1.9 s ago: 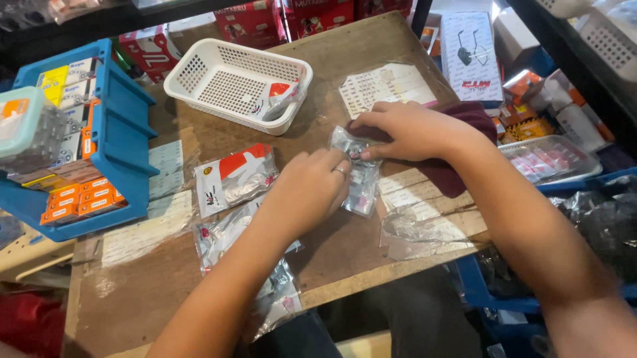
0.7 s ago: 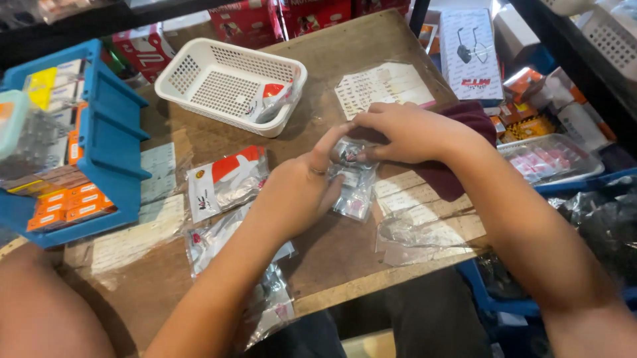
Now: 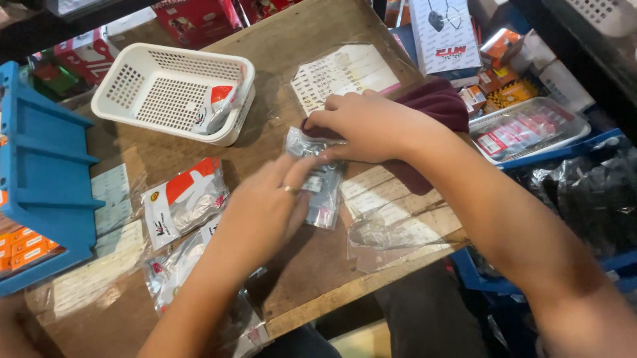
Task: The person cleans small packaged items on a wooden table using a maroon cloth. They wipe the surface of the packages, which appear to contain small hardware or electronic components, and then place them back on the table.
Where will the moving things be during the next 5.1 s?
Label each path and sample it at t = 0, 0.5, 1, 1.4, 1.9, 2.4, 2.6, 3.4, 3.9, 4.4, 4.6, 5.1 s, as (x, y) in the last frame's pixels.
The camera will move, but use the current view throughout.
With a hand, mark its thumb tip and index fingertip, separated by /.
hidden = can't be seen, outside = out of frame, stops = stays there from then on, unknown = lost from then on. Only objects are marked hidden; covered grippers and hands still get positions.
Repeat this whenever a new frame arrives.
maroon cloth: (418, 129) (420, 129) (411, 134) (398, 142) (395, 145) (398, 145) (396, 148) (394, 148) (398, 147) stops
left hand: (304, 194)/(317, 157) (303, 195)/(318, 170) (298, 193)/(312, 159) (291, 186)/(298, 159) (297, 187)/(300, 164) (295, 186)/(304, 138) (291, 170)/(303, 158) (292, 183)/(290, 143) (287, 201)/(286, 199) (286, 181)/(284, 137) (285, 197)/(298, 186) (287, 187)/(283, 162)
right hand: (320, 161)/(311, 125) (322, 163)/(310, 130) (322, 162)/(310, 130) (329, 163)/(310, 128) (321, 165)/(307, 111) (322, 164)/(309, 113) (322, 164)/(310, 114) (320, 163)/(309, 119) (321, 163)/(311, 121) unknown

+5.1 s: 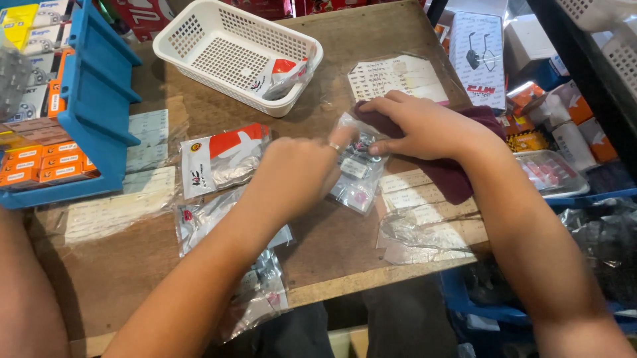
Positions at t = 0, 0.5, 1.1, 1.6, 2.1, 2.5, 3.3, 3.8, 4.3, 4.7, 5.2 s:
clear hardware packet with red and white front: (356, 167) (360, 168) (358, 165) (361, 164) (359, 167) (356, 170) (350, 183) (343, 189) (352, 190) (346, 185) (342, 173)
maroon cloth: (446, 152) (446, 154) (445, 153) (446, 151) (446, 152) (447, 154) (447, 146) (447, 145) (445, 166) (434, 175) (441, 175)
left hand: (333, 167)/(333, 143) (349, 161)/(343, 132) (343, 181)/(323, 184) (344, 177)/(331, 177) (333, 174)/(326, 174) (331, 183)/(321, 184) (328, 189)/(314, 191) (332, 192)/(314, 191) (331, 183)/(326, 150) (338, 179)/(325, 161) (353, 192)/(339, 112)
right hand: (366, 151)/(363, 112) (367, 151)/(363, 114) (365, 151)/(364, 112) (368, 152)/(361, 101) (364, 155)/(363, 149) (368, 157)/(364, 149) (359, 178)/(359, 170) (358, 197)/(357, 192) (360, 158)/(356, 151) (367, 146)/(362, 136) (378, 169)/(369, 166)

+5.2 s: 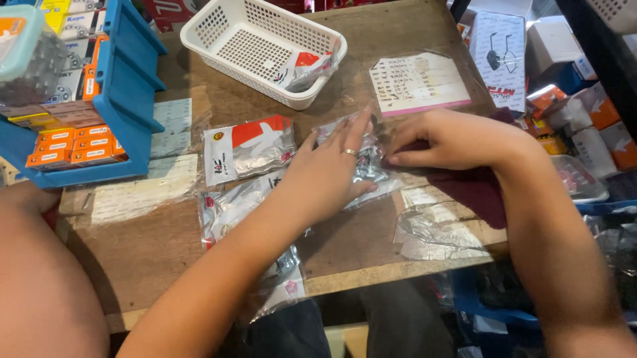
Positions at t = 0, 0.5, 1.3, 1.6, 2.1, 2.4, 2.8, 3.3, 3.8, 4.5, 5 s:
clear hardware packet with red and white front: (362, 167) (365, 163) (369, 165) (372, 161) (362, 165) (357, 165) (355, 162) (353, 143) (363, 152) (358, 149) (354, 152)
maroon cloth: (464, 174) (476, 168) (469, 166) (468, 168) (470, 167) (463, 173) (467, 172) (470, 171) (468, 175) (464, 166) (464, 172)
left hand: (373, 187)/(364, 106) (369, 186)/(367, 109) (374, 187)/(386, 103) (375, 184)/(380, 108) (371, 193)/(369, 154) (362, 176)/(362, 145) (358, 177)/(359, 140) (357, 165)/(347, 135) (353, 162)/(358, 157) (357, 175)/(365, 112) (349, 180)/(353, 127)
right hand: (399, 165)/(389, 162) (388, 153)/(385, 143) (382, 145)/(387, 135) (389, 135)/(394, 127) (394, 118)/(390, 100) (395, 153)/(378, 145) (399, 149)/(382, 144) (403, 137)/(392, 130) (398, 159)/(394, 154) (398, 137)/(396, 131) (401, 137)/(401, 134)

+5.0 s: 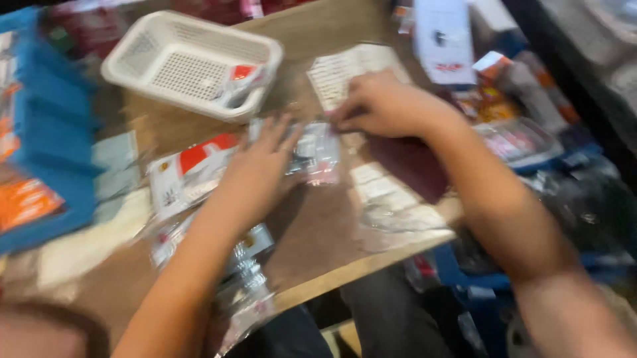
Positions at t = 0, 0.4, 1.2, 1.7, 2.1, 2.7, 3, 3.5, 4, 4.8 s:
clear hardware packet with red and white front: (304, 151) (293, 167) (286, 135) (299, 123) (297, 118) (300, 123) (308, 132) (310, 135) (304, 137) (298, 122)
maroon cloth: (410, 154) (403, 150) (392, 147) (398, 149) (399, 147) (396, 149) (399, 144) (402, 146) (399, 151) (402, 153)
left hand: (302, 180)/(297, 127) (287, 197)/(292, 147) (269, 166)/(268, 129) (284, 166)/(271, 140) (296, 157)/(290, 139) (301, 152)/(284, 109) (297, 162)/(296, 118) (292, 166)/(297, 119) (281, 155)/(282, 110) (303, 160)/(301, 115)
right hand: (346, 130)/(346, 127) (331, 162)/(323, 162) (313, 161)/(312, 152) (329, 131)/(330, 124) (340, 129)/(332, 126) (336, 129)/(330, 123) (341, 116)/(329, 105) (343, 118)/(341, 114) (338, 136)/(335, 131) (330, 137)/(325, 130)

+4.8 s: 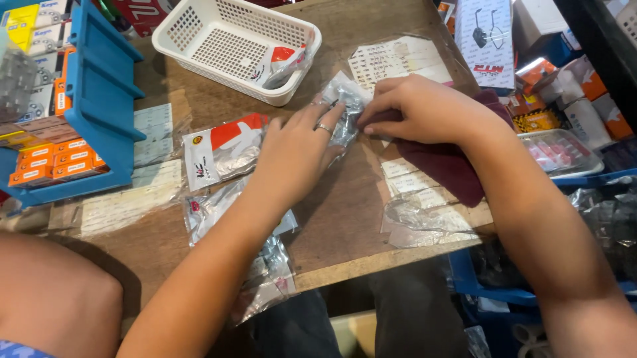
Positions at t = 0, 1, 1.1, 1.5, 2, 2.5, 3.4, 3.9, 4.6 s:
clear hardware packet with red and white front: (338, 114) (339, 111) (340, 111) (347, 108) (363, 129) (353, 144) (344, 142) (347, 144) (351, 143)
maroon cloth: (446, 154) (451, 150) (446, 147) (445, 145) (449, 148) (447, 154) (431, 123) (435, 139) (440, 140)
left hand: (339, 153)/(342, 107) (320, 145)/(326, 93) (319, 144)/(324, 92) (316, 142)/(343, 106) (346, 163)/(342, 132) (351, 176)/(353, 124) (347, 148)/(316, 98) (331, 119)/(342, 91) (329, 133)/(338, 129)
right hand: (370, 132)/(366, 124) (362, 135)/(362, 130) (369, 127)/(374, 120) (388, 105)/(388, 99) (380, 134)/(376, 88) (378, 150)/(382, 122) (395, 67)/(383, 38) (378, 101)/(363, 77) (369, 113)/(363, 96)

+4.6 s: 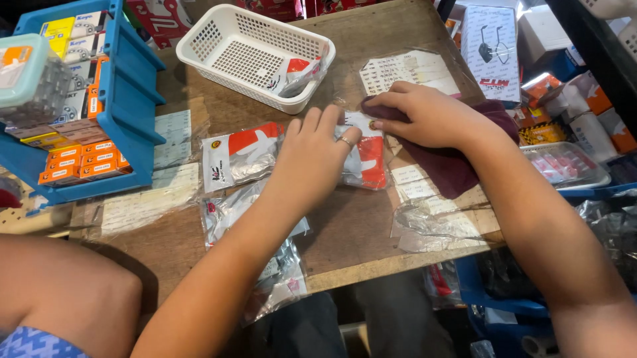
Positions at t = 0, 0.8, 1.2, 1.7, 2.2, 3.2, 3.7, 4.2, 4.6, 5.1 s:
left hand: (340, 142)/(349, 138) (338, 126)/(363, 84) (336, 140)/(348, 92) (331, 144)/(344, 96) (340, 136)/(337, 138) (337, 150)/(343, 136) (342, 150)/(344, 139) (346, 146)/(341, 86) (346, 153)/(346, 144) (352, 154)/(351, 122)

